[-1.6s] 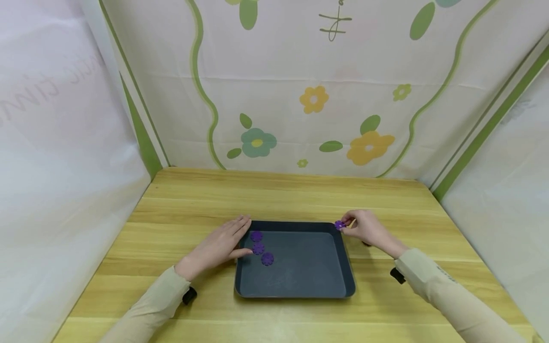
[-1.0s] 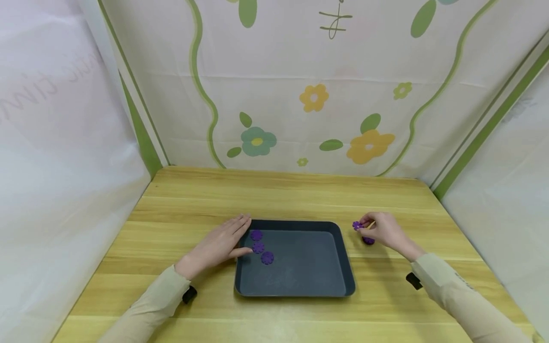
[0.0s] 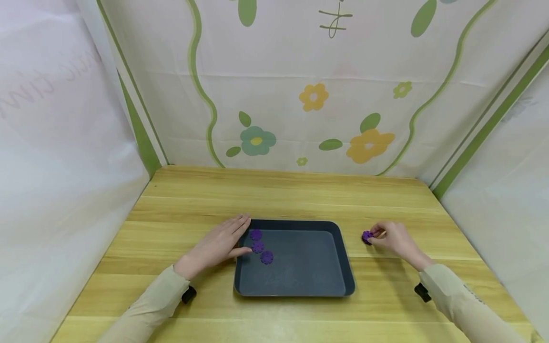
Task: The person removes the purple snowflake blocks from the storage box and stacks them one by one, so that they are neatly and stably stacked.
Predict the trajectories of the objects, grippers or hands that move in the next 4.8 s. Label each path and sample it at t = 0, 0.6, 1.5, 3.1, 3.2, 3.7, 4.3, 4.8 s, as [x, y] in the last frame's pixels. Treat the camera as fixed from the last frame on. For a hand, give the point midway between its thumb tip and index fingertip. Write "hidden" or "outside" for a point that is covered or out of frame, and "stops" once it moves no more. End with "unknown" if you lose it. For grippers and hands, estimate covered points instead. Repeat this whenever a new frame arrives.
right hand: [371, 240] [372, 241] [373, 240] [330, 233] [325, 234] [309, 239] [290, 243] [279, 251]

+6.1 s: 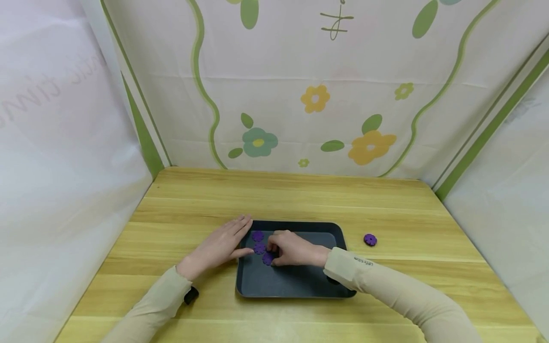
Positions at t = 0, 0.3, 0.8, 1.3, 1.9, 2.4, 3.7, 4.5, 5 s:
purple snowflake block: [269, 258] [268, 258] [269, 258] [272, 257] [287, 254] [303, 246] [340, 234] [355, 235] [367, 233]
right hand: [269, 260] [268, 260] [269, 261] [272, 259] [288, 255] [305, 248] [343, 239] [359, 239] [371, 236]

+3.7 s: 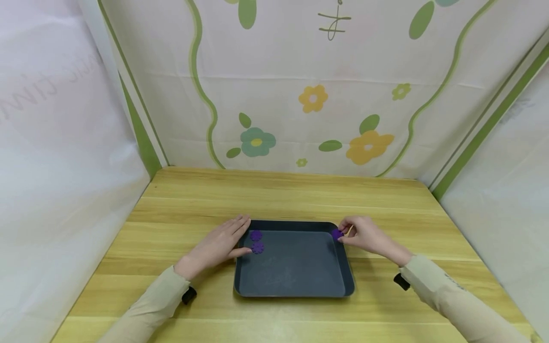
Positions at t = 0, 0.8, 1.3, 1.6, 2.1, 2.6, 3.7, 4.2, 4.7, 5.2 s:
purple snowflake block: [337, 233] [352, 234] [364, 232] [366, 234] [366, 236] stops
right hand: [340, 239] [356, 239] [368, 235] [371, 237] [372, 240] [371, 241] [372, 241] [373, 239] [363, 234] [344, 232]

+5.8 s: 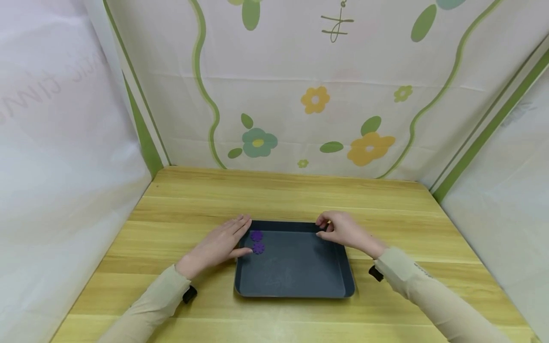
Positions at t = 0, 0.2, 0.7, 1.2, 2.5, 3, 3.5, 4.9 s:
purple snowflake block: [258, 248] [258, 248] [258, 248] [258, 248] [258, 248] [259, 248] [259, 248] [281, 243]
right hand: [318, 232] [309, 233] [290, 237] [276, 239] [259, 250] [260, 250] [259, 250] [281, 244]

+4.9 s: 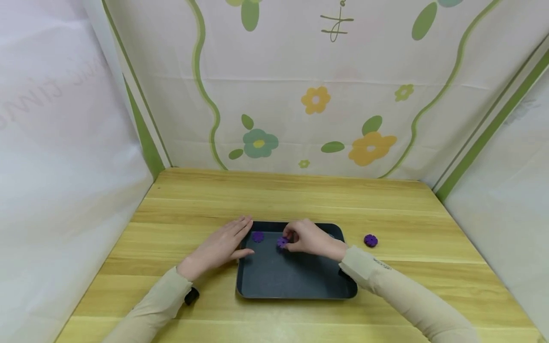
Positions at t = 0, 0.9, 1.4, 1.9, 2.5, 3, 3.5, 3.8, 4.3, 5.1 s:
purple snowflake block: [282, 244] [313, 233] [327, 232] [344, 230] [362, 231] [371, 234] [371, 237] stops
right hand: [283, 245] [316, 237] [331, 235] [347, 234] [366, 235] [375, 238] [376, 242] stops

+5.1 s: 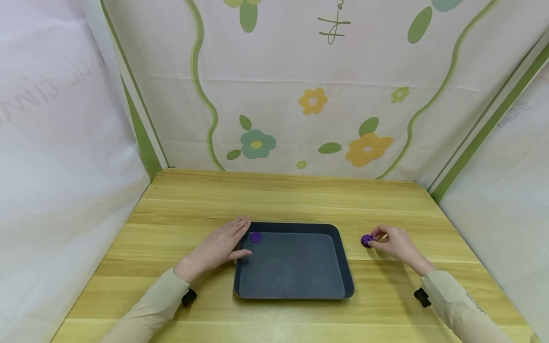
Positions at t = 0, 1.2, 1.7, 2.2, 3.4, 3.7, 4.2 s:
right hand: [372, 243] [348, 230] [323, 229] [298, 231] [263, 243] [259, 243] [256, 242]

